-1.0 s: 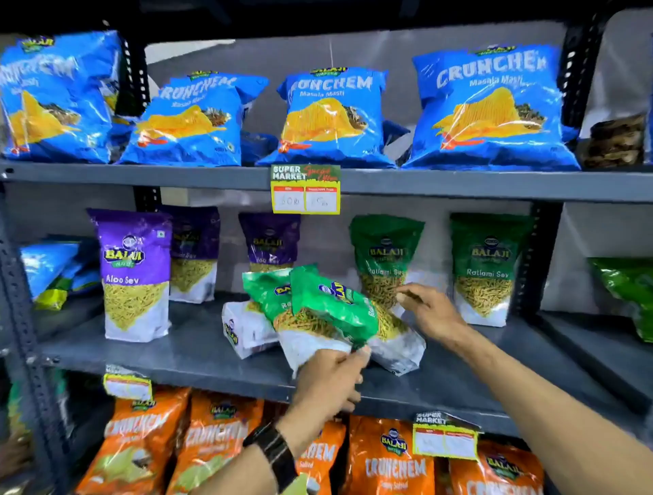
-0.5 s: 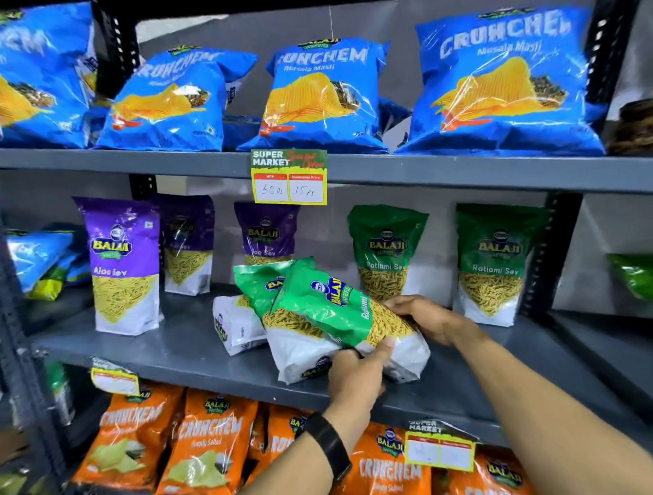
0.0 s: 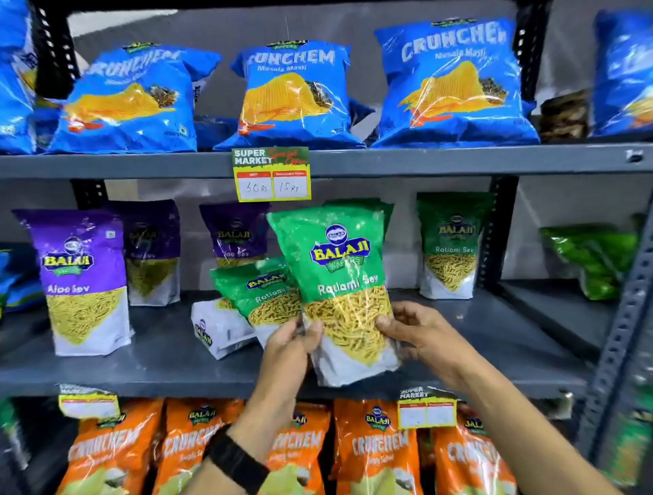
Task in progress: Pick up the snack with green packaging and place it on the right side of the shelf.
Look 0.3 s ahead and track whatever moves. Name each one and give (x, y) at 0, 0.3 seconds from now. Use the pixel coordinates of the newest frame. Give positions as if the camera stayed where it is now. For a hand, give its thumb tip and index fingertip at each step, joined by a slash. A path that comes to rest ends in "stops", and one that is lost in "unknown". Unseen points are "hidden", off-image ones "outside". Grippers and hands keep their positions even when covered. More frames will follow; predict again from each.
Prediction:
green Balaji Ratlami Sev pouch: (339, 294) (338, 308)
left hand: (319, 325)/(323, 323) (299, 350)/(308, 335)
right hand: (378, 321)/(376, 320) (372, 360)/(378, 345)

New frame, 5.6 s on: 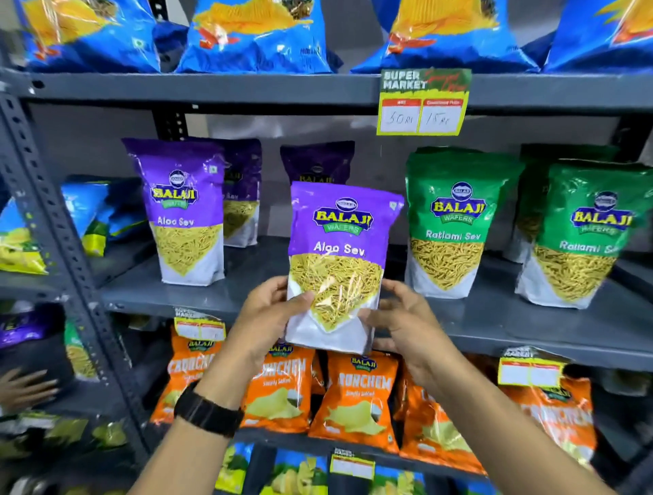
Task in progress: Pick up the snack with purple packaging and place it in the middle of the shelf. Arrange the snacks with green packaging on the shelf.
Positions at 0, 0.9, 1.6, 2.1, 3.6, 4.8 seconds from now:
green Balaji Ratlami Sev pouch: (584, 235) (584, 235) (584, 235) (584, 235) (584, 235) (602, 240)
purple Balaji Aloo Sev pouch: (339, 267) (331, 221) (317, 224) (366, 208) (307, 225) (307, 225)
left hand: (310, 300)/(311, 287) (311, 261)/(306, 241) (296, 270)/(292, 249) (352, 247)/(342, 232) (446, 284)/(438, 252) (566, 306)/(550, 260)
right hand: (360, 317)/(364, 286) (352, 274)/(358, 240) (325, 279)/(337, 242) (376, 267)/(392, 226) (468, 288)/(489, 258) (613, 298)/(618, 274)

